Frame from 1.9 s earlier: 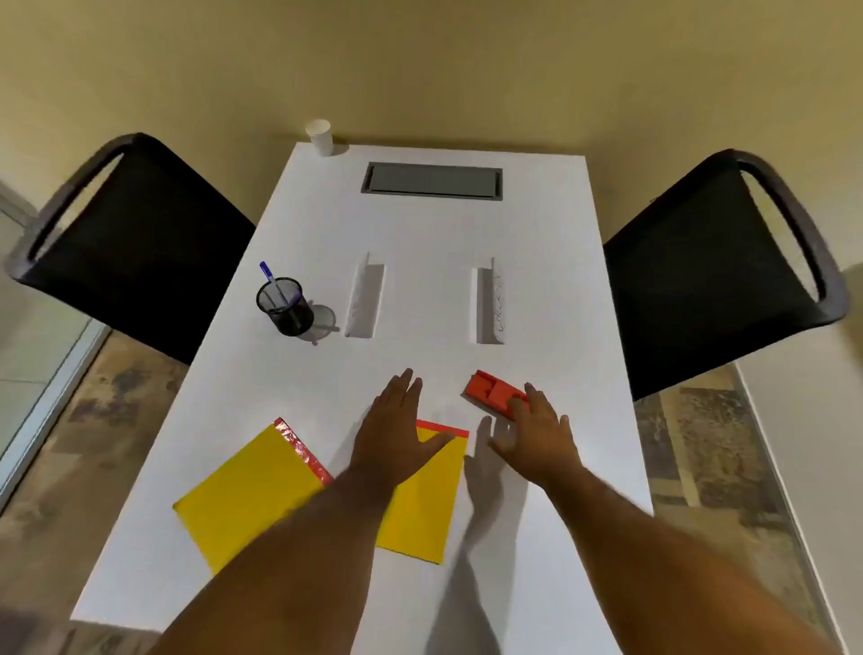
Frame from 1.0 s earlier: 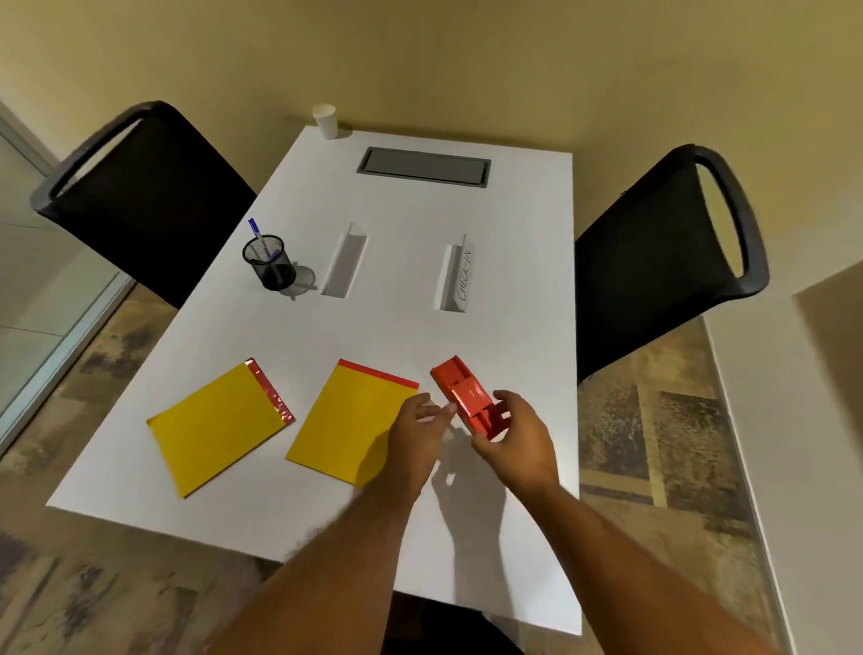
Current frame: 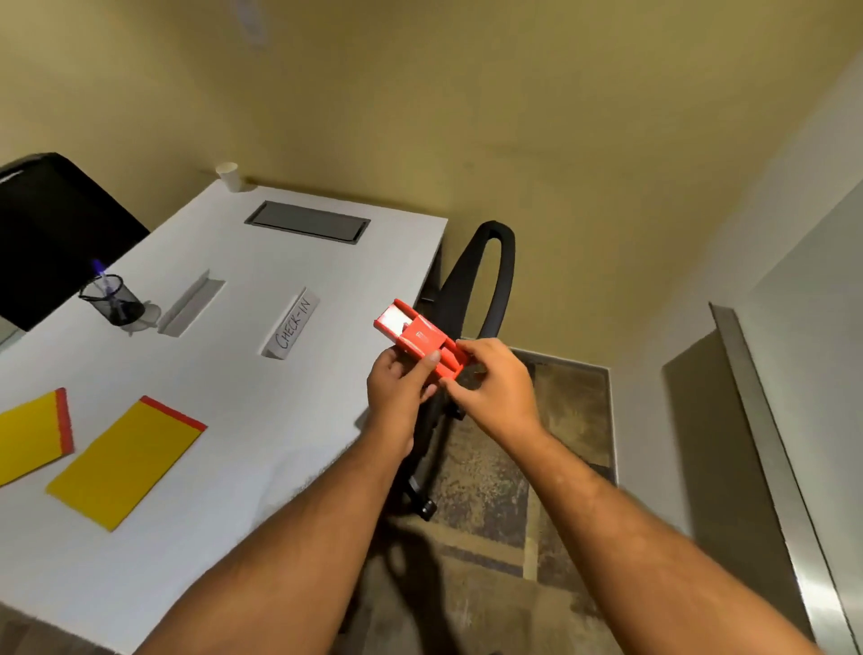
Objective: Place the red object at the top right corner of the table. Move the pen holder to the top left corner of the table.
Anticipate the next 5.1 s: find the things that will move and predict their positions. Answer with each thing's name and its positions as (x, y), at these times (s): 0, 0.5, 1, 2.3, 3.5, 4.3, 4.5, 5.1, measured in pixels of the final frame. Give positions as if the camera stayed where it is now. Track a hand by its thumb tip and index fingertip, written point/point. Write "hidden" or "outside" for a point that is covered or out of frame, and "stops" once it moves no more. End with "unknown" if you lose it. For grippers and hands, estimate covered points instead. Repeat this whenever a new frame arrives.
red plastic object: (422, 339) (442, 216) (430, 192) (422, 213) stops
left hand: (438, 345)/(417, 337) (457, 231)/(441, 229) (437, 200)/(429, 200) (433, 223)/(422, 218) (239, 422)/(197, 449) outside outside outside
right hand: (446, 371)/(456, 338) (467, 239)/(468, 220) (448, 196)/(453, 196) (435, 214)/(438, 204) (274, 363)/(267, 340) outside/(15, 494) outside outside

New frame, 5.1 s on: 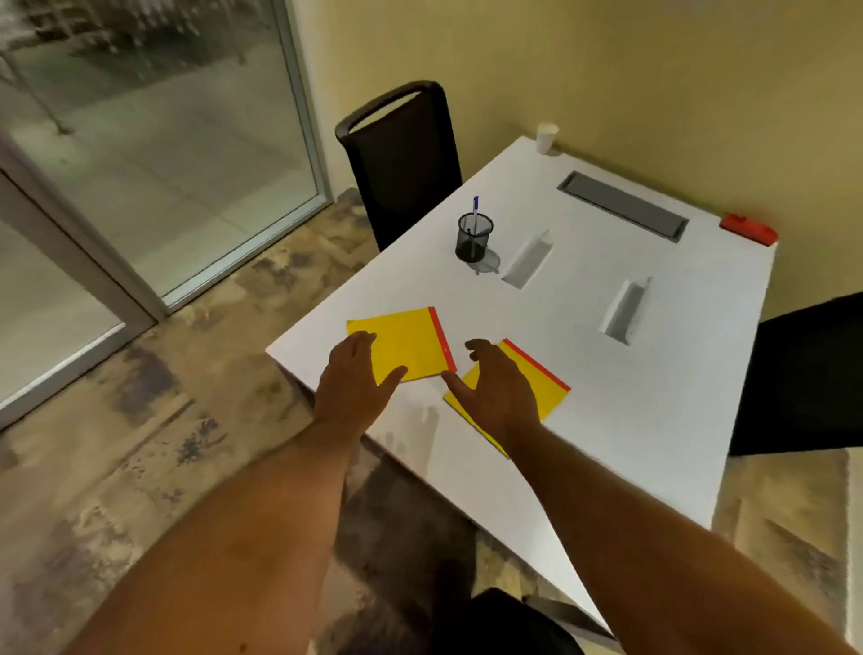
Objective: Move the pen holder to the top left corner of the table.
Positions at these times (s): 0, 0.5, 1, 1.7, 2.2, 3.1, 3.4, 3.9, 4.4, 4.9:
black mesh pen holder: (473, 238) (473, 238) (473, 238) (473, 238) (467, 235) (500, 124) (533, 147) (571, 152) stops
left hand: (401, 367)/(369, 337) (399, 242)/(381, 225) (410, 222)/(412, 210) (433, 197)/(445, 184) (448, 195)/(471, 194) (466, 113)/(497, 102) (511, 127)/(537, 123) (539, 150)/(545, 158) stops
right hand: (444, 371)/(467, 345) (425, 255)/(450, 247) (419, 233)/(438, 232) (430, 213)/(453, 210) (450, 211)/(455, 220) (470, 88)/(500, 91) (513, 112)/(542, 119) (555, 123)/(586, 127) (563, 125)/(593, 131) (530, 133)/(549, 147)

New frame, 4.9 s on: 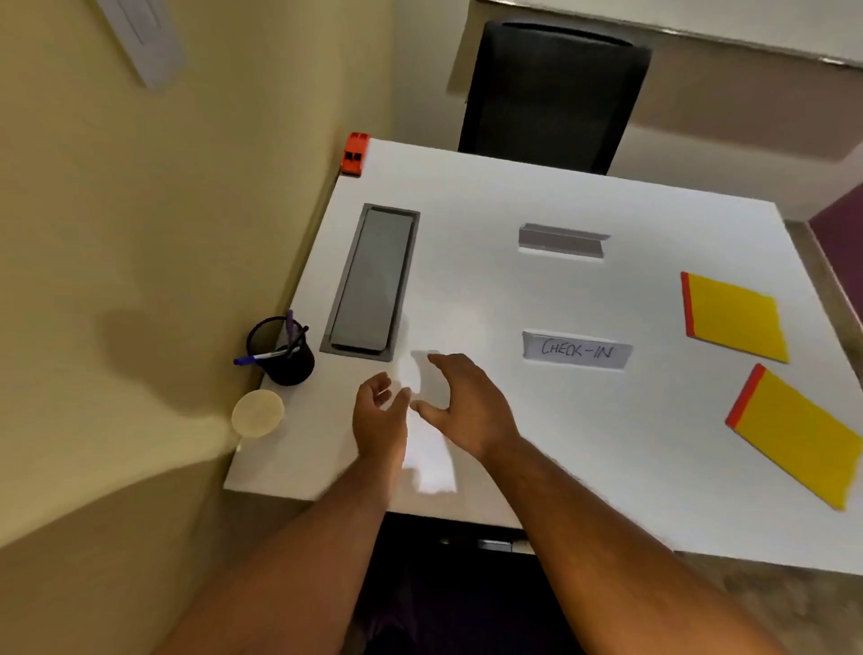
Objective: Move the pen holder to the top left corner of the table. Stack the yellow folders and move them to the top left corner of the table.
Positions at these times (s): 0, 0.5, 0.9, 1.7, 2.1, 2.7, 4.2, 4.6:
yellow folder with red edge: (798, 435) (798, 435) (798, 435) (782, 435) (757, 438) (771, 407) (700, 332) (718, 374)
yellow folder with red edge: (734, 316) (734, 316) (734, 316) (734, 316) (734, 316) (734, 316) (721, 330) (738, 375)
left hand: (412, 390)/(394, 380) (629, 457)/(599, 435) (776, 491)/(740, 457) (792, 428)/(767, 420) (782, 427)/(737, 439) (793, 400)/(782, 393) (744, 332)/(714, 341) (764, 401)/(731, 395)
right hand: (414, 399)/(432, 354) (702, 487)/(708, 435) (847, 506)/(843, 454) (840, 416)/(831, 391) (830, 421)/(800, 391) (847, 386)/(826, 370) (744, 294)/(731, 292) (777, 343)/(761, 332)

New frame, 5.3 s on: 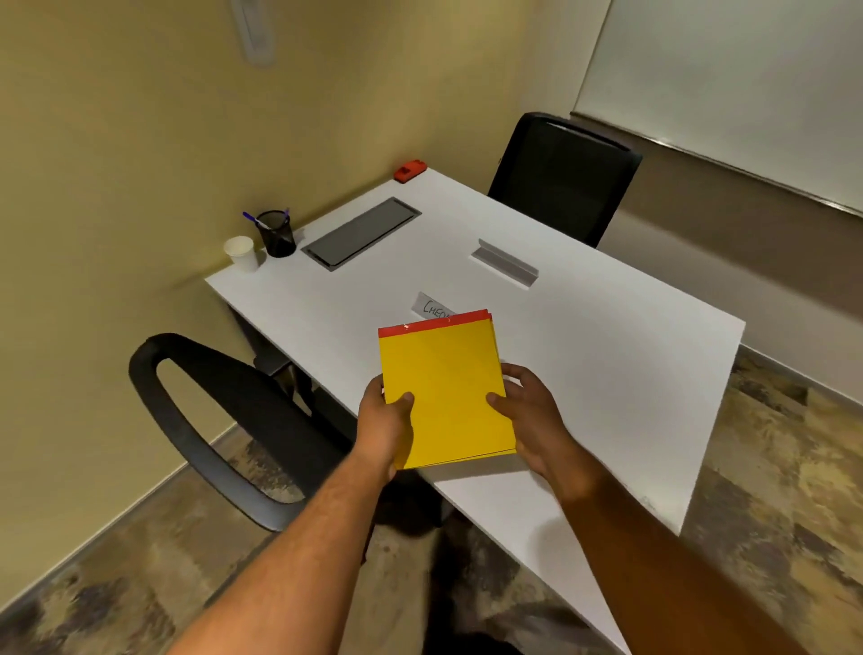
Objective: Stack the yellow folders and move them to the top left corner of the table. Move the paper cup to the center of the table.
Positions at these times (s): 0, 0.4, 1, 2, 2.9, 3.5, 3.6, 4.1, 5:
yellow folder with red edge: (445, 390) (387, 334) (334, 305) (307, 266) (358, 213) (350, 219) stops
left hand: (406, 401)/(400, 380) (349, 329)/(342, 308) (286, 297)/(291, 295) (249, 259)/(260, 256) (317, 227)/(323, 228) (315, 233)/(320, 231) (313, 232)/(317, 230) (285, 229)/(288, 223) (219, 253)/(237, 229)
right hand: (487, 400)/(492, 372) (431, 338)/(422, 333) (352, 337)/(350, 323) (300, 284)/(314, 280) (349, 227)/(362, 224) (335, 239)/(352, 230) (334, 239)/(350, 231) (294, 236)/(300, 228) (261, 254)/(261, 249)

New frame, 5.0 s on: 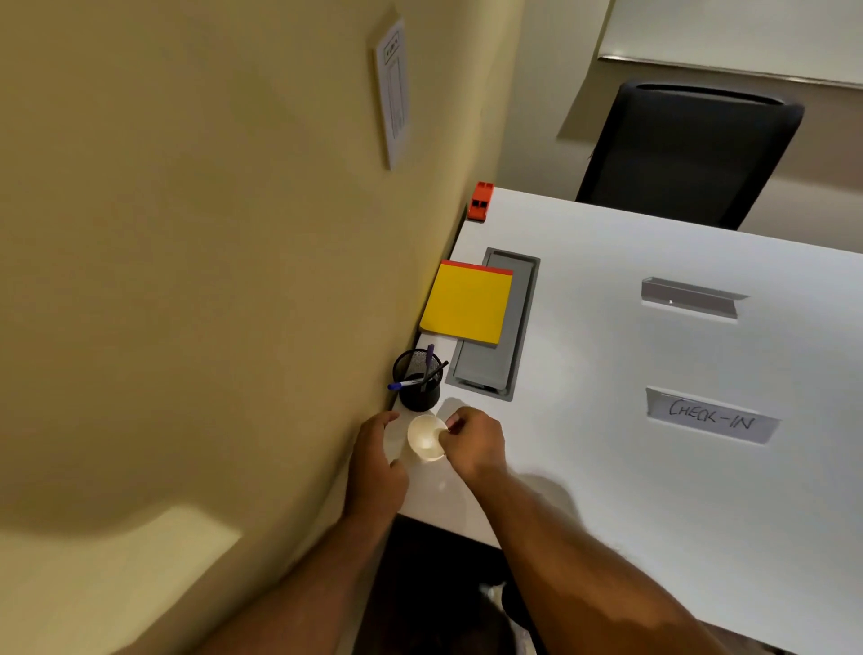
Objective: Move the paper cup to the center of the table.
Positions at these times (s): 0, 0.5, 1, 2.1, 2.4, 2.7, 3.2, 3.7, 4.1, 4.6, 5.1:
white paper cup: (427, 438) (516, 429) (558, 436) (524, 440) (615, 467) (786, 577) outside outside outside outside outside
white paper cup: hidden (521, 421) (574, 425) (607, 384) stops
left hand: (394, 470)/(396, 418) (533, 462)/(523, 415) (569, 468)/(561, 426) (539, 470)/(533, 427) (634, 501)/(624, 455) (834, 647)/(811, 570) outside outside outside outside outside
right hand: (447, 437)/(444, 431) (556, 438)/(550, 430) (593, 453)/(588, 457) (663, 425)/(651, 407) (713, 506)/(697, 487) outside outside outside outside outside outside

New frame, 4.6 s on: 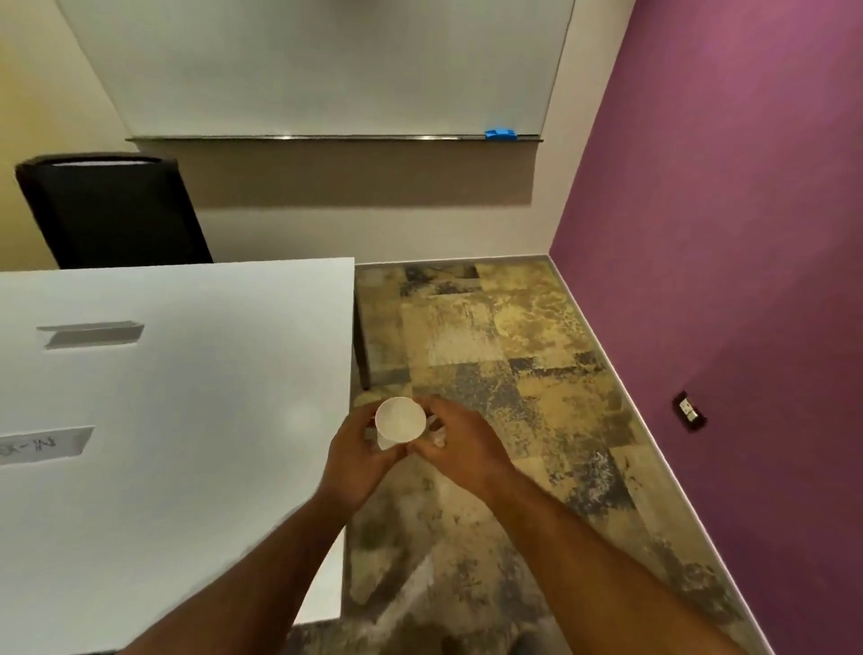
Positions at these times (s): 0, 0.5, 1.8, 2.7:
white paper cup: (399, 421) (381, 345) (205, 251) (175, 296)
left hand: (421, 442)/(394, 401) (404, 344)/(366, 326) (224, 254)/(190, 252) (203, 305)/(182, 304)
right hand: (407, 444)/(413, 399) (387, 359)/(376, 324) (216, 257)/(198, 243) (189, 300)/(170, 292)

